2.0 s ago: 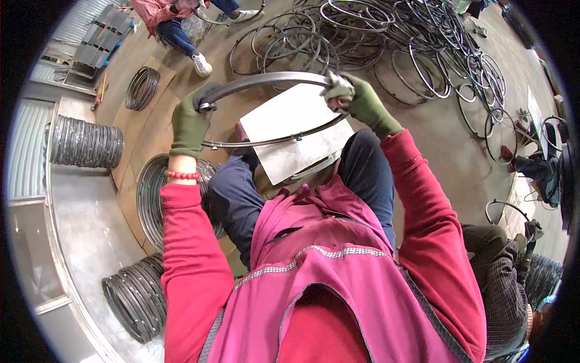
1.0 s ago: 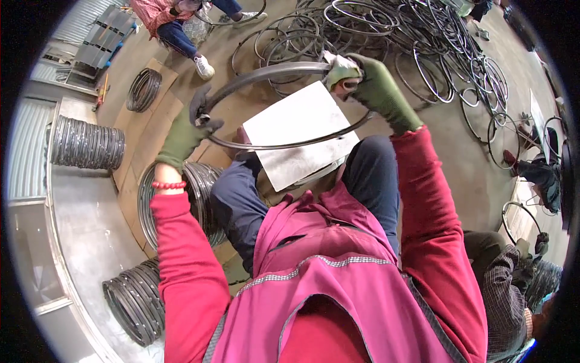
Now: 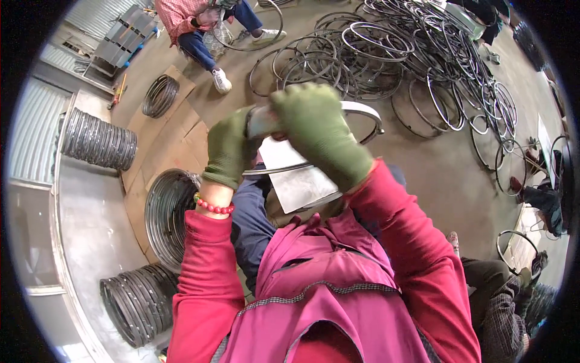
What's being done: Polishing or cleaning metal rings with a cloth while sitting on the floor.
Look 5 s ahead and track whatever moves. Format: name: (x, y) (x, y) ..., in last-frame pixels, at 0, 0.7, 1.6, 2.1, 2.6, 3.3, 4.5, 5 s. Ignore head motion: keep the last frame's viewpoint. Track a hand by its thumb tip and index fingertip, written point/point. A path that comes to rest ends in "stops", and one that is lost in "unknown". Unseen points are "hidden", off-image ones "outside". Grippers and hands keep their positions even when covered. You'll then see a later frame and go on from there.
dark metal ring with studs: (304, 136) (291, 138) (311, 131) (295, 142) (255, 89) (176, 209) (176, 224) (184, 217)
stained cleaning cloth: (263, 122) (347, 113) (260, 114) (383, 134) (409, 72) (217, 183) (283, 141) (387, 167)
left hand: (261, 130)/(258, 109) (241, 127)/(247, 111) (260, 119)/(268, 101) (258, 120)/(242, 89) (220, 165)/(211, 161) (150, 241)/(153, 239) (168, 252)/(168, 255) (147, 232)/(138, 234)
right hand: (282, 116)/(284, 105) (339, 124)/(346, 98) (288, 127)/(289, 99) (379, 139)/(375, 135) (385, 107)/(375, 78) (215, 191)/(214, 188) (285, 138)/(287, 142) (374, 178)/(373, 155)

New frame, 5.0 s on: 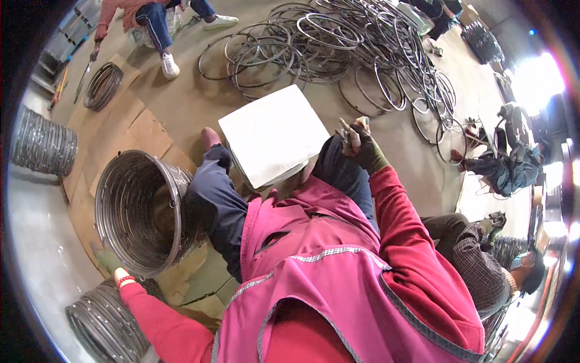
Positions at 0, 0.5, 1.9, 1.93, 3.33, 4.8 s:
stained cleaning cloth: (353, 134) (335, 143) (344, 145) (342, 145) (325, 114) (415, 80)
left hand: (101, 238)/(91, 243) (204, 161)/(192, 151) (216, 170)/(208, 166) (216, 170)/(208, 166) (282, 137)/(271, 121) (258, 108)/(228, 96)
right hand: (342, 145)/(341, 124) (343, 141)/(335, 137) (344, 141)/(337, 142) (342, 141)/(335, 143) (325, 107)/(321, 111) (411, 86)/(408, 75)

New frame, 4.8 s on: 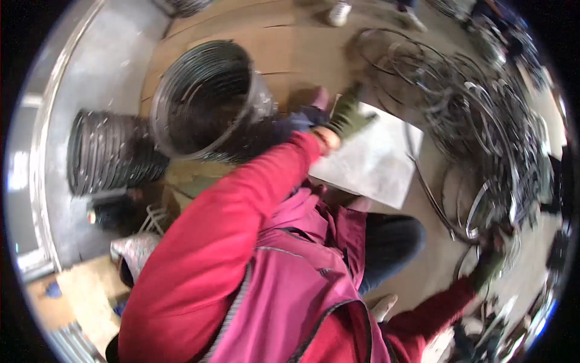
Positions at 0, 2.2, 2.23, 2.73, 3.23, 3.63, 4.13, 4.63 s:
dark metal ring with studs: (458, 168) (416, 182) (418, 183) (414, 189) (418, 193) (410, 186) (403, 171) (407, 161)
stained cleaning cloth: (500, 236) (431, 147) (434, 152) (435, 153) (433, 157) (445, 163) (408, 114) (414, 96)
left hand: (379, 120)/(366, 86) (390, 136)/(392, 113) (388, 138)/(390, 112) (266, 95)/(267, 77) (355, 131)/(363, 94) (388, 130)/(402, 113) (388, 99)/(396, 87) (404, 90)/(415, 79)
right hand: (494, 237)/(500, 226) (438, 169)/(455, 154) (439, 169)/(456, 155) (437, 164)/(453, 154) (436, 174)/(453, 163) (439, 177)/(462, 163) (416, 134)/(427, 129) (419, 117)/(429, 112)

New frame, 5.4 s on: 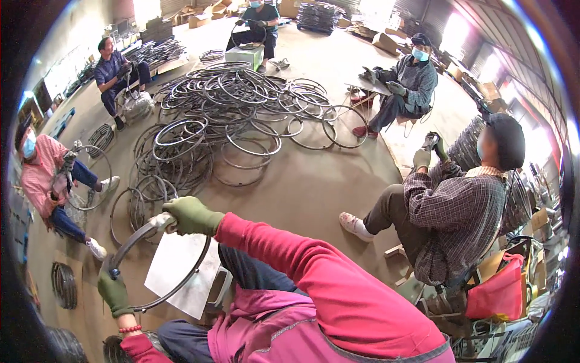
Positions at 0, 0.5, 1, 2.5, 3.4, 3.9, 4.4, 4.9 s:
stained cleaning cloth: (162, 222) (185, 215) (141, 246) (183, 224) (133, 254) (140, 250) (156, 241) (125, 262)
left hand: (113, 266)/(108, 256) (120, 259)/(116, 244) (123, 268)/(118, 254) (112, 279)/(108, 271) (132, 268)/(122, 256) (137, 259)/(127, 248) (129, 273)/(122, 262) (116, 273)/(111, 263)
right hand: (170, 232)/(165, 218) (184, 211)/(176, 206) (156, 250)/(145, 231) (181, 238)/(173, 219) (144, 254)/(138, 242) (152, 254)/(141, 234) (165, 246)/(149, 231) (143, 262)/(133, 246)

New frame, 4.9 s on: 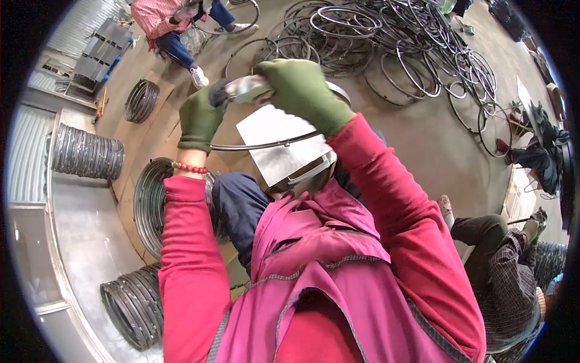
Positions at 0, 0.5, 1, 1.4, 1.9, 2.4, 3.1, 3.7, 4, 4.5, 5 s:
dark metal ring with studs: (276, 113) (281, 113) (270, 115) (268, 115) (295, 111) (281, 115) (264, 115) (296, 100) (296, 99) (287, 106) (269, 110)
stained cleaning cloth: (248, 89) (236, 96) (314, 84) (288, 81) (253, 89) (351, 95) (301, 80) (283, 68) (343, 31) (244, 88) (325, 91)
left hand: (227, 96)/(227, 84) (227, 98)/(228, 85) (214, 105)/(210, 93) (217, 103)/(215, 88) (245, 92)/(242, 83) (226, 106)/(222, 94) (204, 111)/(202, 104) (246, 95)/(234, 63) (260, 87)/(252, 64) (243, 89)/(238, 71) (213, 101)/(215, 87)
right hand: (270, 99)/(269, 79) (265, 96)/(262, 81) (303, 99)/(310, 78) (290, 96)/(293, 74) (271, 93)/(270, 73) (341, 105)/(341, 84) (297, 96)/(297, 79) (297, 85)/(299, 70) (331, 41)/(326, 33) (264, 90)/(265, 75) (315, 100)/(315, 81)

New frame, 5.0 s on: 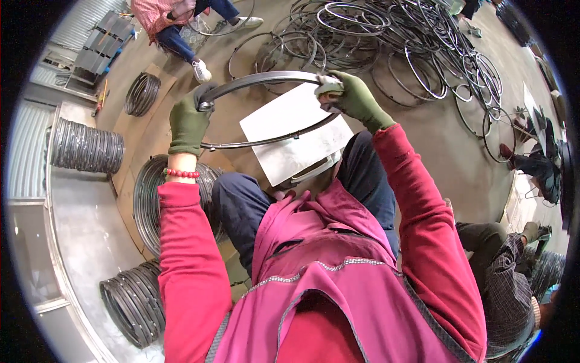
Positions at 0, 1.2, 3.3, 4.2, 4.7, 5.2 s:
dark metal ring with studs: (270, 110) (259, 116) (278, 110) (254, 110) (286, 104) (278, 107)
stained cleaning cloth: (329, 91) (321, 99) (242, 87) (308, 87) (303, 68) (312, 72)
left hand: (211, 100)/(213, 86) (193, 113)/(197, 95) (225, 94)/(225, 78) (191, 108)/(189, 95) (222, 107)/(203, 71) (233, 101)/(228, 81)
right hand: (318, 100)/(319, 80) (311, 108)/(307, 88) (258, 96)/(263, 72) (299, 100)/(301, 79) (314, 83)/(310, 56) (314, 78)/(313, 53)

